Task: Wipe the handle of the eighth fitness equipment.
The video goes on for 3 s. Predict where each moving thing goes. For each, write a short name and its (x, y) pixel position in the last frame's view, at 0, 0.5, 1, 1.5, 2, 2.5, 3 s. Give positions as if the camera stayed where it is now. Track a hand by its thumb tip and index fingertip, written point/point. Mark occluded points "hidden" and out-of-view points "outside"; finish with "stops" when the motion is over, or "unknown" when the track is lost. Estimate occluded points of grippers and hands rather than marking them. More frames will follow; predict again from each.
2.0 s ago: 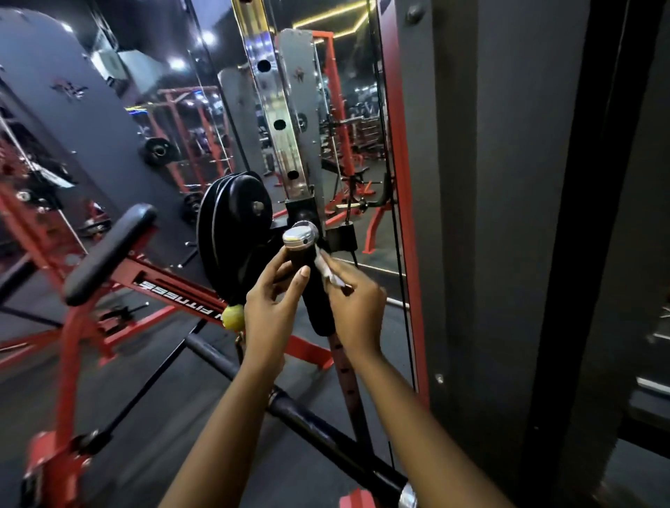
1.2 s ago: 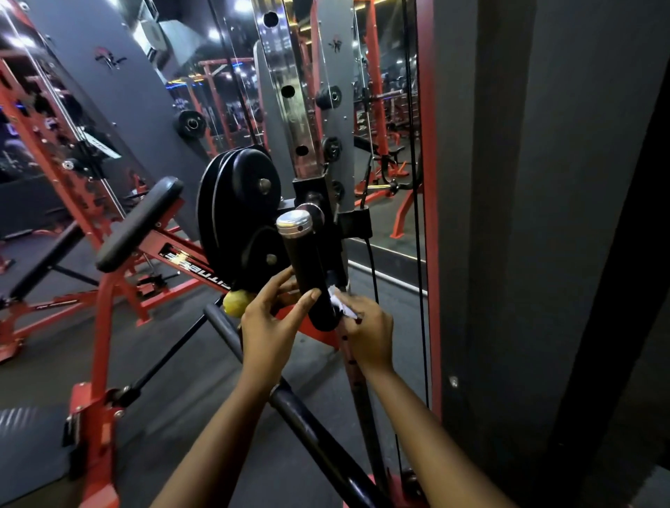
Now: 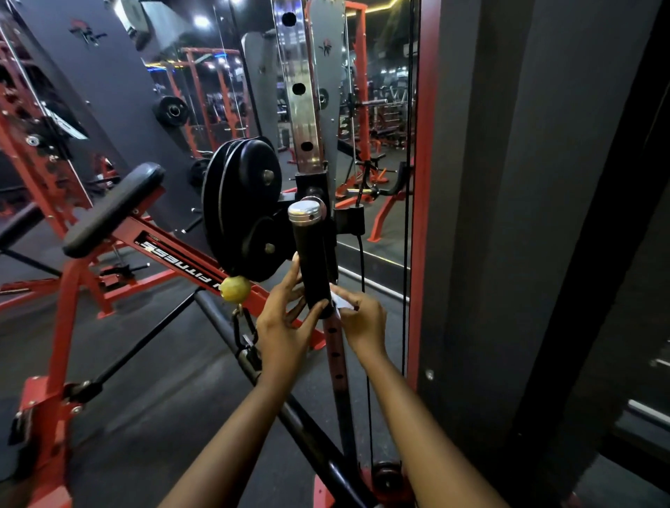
crumpled white wipe: (340, 303) (329, 308) (310, 271) (301, 266) (304, 288) (301, 328) (310, 288)
left hand: (322, 302)/(292, 255) (292, 307)/(279, 264) (237, 327)/(227, 293) (246, 320)/(257, 331) (246, 347)/(237, 308) (260, 353)/(236, 310) (252, 350)/(219, 311)
right hand: (336, 297)/(331, 286) (328, 308)/(325, 284) (316, 299)/(301, 274) (307, 285)/(294, 259) (304, 309)/(297, 287) (303, 328)/(307, 313) (307, 294)/(316, 288)

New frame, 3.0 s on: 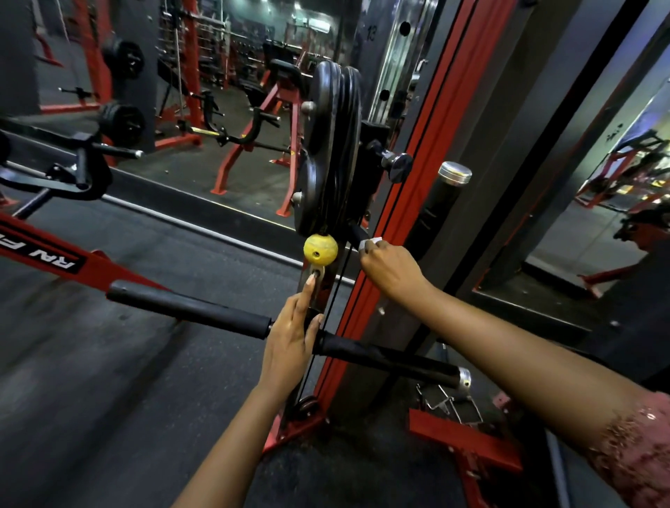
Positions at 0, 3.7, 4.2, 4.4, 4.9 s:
left hand: (319, 315)/(309, 277) (430, 246)/(426, 204) (416, 269)/(398, 242) (421, 265)/(392, 241) (413, 262)/(398, 243)

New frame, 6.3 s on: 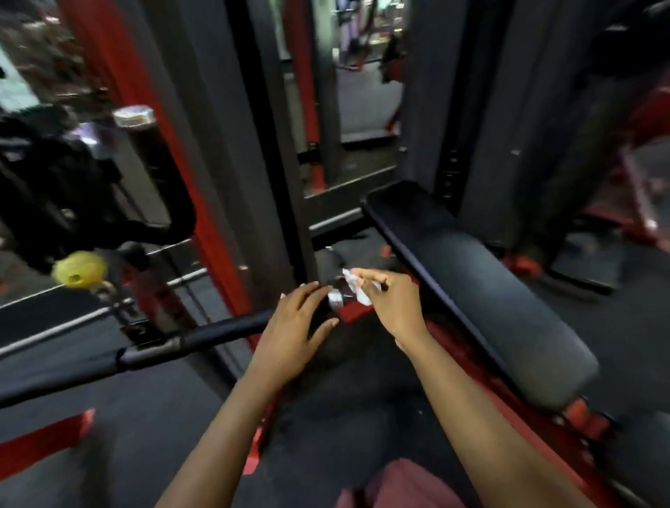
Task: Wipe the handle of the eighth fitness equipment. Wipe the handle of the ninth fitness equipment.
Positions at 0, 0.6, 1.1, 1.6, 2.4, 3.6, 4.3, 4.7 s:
crumpled white wipe: (357, 286) outside hidden hidden outside outside outside outside
left hand: (335, 318)/(329, 282) outside unknown
right hand: (357, 280)/(349, 271) outside unknown

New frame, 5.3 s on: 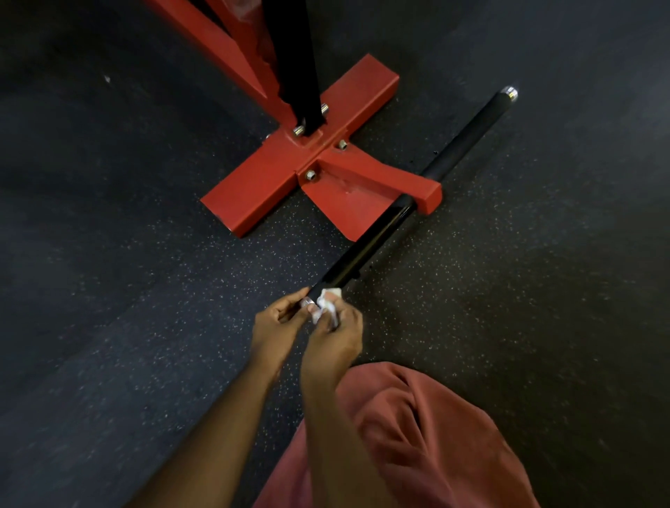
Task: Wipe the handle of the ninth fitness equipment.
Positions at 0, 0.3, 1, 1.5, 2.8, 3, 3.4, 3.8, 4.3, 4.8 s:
crumpled white wipe: (327, 306) (373, 261) (330, 265) (302, 305) (346, 261) (394, 220) (352, 274) (384, 249) (404, 278) (597, 137)
left hand: (313, 307)/(307, 287) (314, 306)/(306, 286) (306, 303)/(305, 288) (281, 301)/(288, 293) (338, 283)/(331, 263) (339, 282)/(329, 260) (338, 282)/(331, 261) (339, 282)/(331, 261) (353, 275)/(341, 252) (498, 150)/(453, 115)
right hand: (329, 315)/(330, 300) (382, 263)/(387, 249) (334, 281)/(328, 260) (313, 352)/(312, 342) (356, 272)/(339, 255) (403, 236)/(395, 217) (361, 282)/(358, 264) (380, 256)/(383, 246) (415, 286)/(414, 264) (605, 137)/(596, 112)

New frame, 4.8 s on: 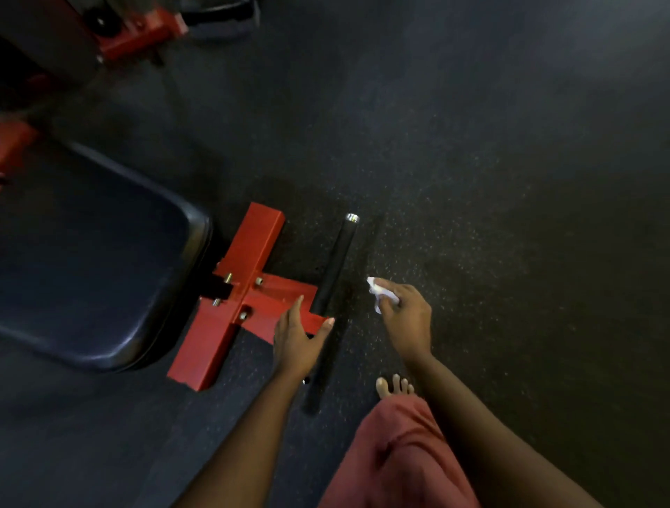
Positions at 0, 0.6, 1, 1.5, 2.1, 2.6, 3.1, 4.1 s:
crumpled white wipe: (380, 293) (319, 298) (343, 245) (333, 244) (331, 254) (346, 244) (356, 245) (328, 308)
left hand: (330, 316)/(299, 292) (336, 322)/(316, 296) (332, 320)/(315, 293) (333, 319)/(313, 292) (331, 319)/(313, 292) (332, 319)/(316, 291) (333, 316)/(318, 285) (334, 317)/(322, 289)
right hand: (384, 293)/(375, 276) (329, 307)/(314, 302) (352, 253)/(340, 247) (338, 246)/(329, 240) (340, 259)/(329, 255) (350, 257)/(344, 244) (359, 248)/(362, 236) (331, 318)/(327, 311)

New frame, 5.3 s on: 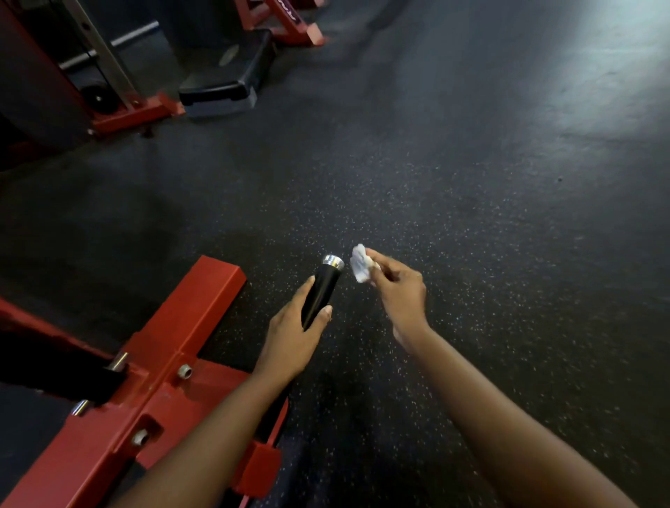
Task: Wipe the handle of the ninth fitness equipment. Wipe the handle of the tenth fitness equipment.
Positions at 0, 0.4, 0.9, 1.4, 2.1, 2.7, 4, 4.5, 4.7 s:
crumpled white wipe: (361, 263) (343, 263) (343, 262) (346, 263) hidden hidden outside outside outside
right hand: (370, 268)/(366, 251) (354, 266)/(338, 255) (351, 262)/(336, 255) (361, 266)/(343, 253) unknown

